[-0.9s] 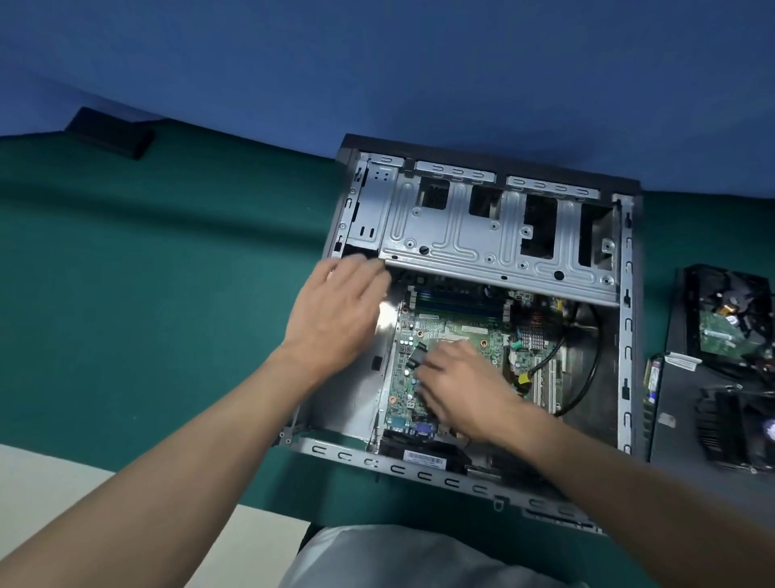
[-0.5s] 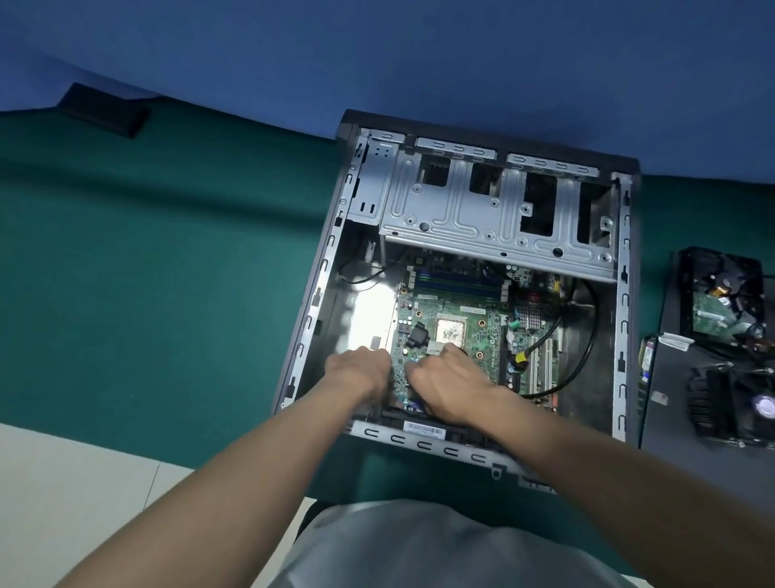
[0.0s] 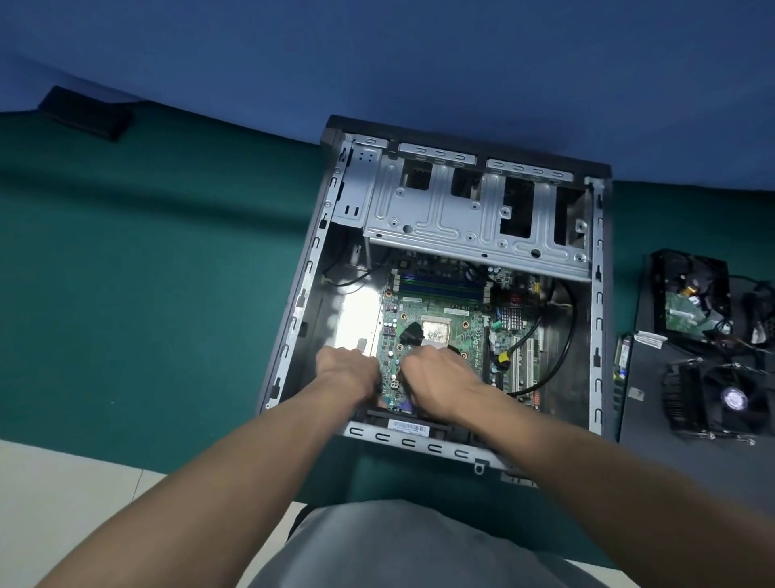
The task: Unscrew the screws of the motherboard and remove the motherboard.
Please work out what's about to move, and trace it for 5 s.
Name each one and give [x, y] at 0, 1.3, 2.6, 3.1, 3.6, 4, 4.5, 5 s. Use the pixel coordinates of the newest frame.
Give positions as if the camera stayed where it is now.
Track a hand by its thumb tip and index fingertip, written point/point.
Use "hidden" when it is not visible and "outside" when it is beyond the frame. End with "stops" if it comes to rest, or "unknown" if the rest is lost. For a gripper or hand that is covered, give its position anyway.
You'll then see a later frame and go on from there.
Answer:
green motherboard: [460, 339] [460, 339] [461, 344] [451, 297] [448, 316] [451, 331] [564, 326] outside
short black cable with white tag: [417, 341] [614, 400] stops
left hand: [378, 391]/[361, 383] [424, 386]/[405, 388] [420, 352]/[413, 351] [417, 367]/[400, 381] [439, 407]/[398, 419] [428, 417]/[390, 431] [446, 417]/[417, 431] [609, 432]/[573, 353]
right hand: [421, 378]/[418, 389] [649, 444]/[645, 433] [443, 404]/[449, 396] [464, 319]/[458, 280] [467, 278]/[501, 296] [443, 329]/[460, 338] outside outside

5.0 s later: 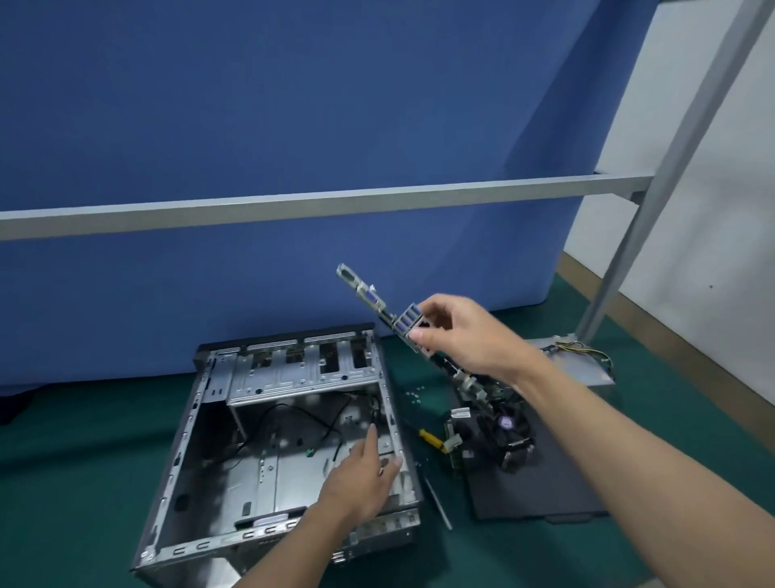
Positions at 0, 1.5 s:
green motherboard: [418, 337] [499, 395]
left hand: [400, 453]/[373, 419] [422, 435]/[391, 396]
right hand: [407, 332]/[412, 324] [501, 429]/[500, 405]

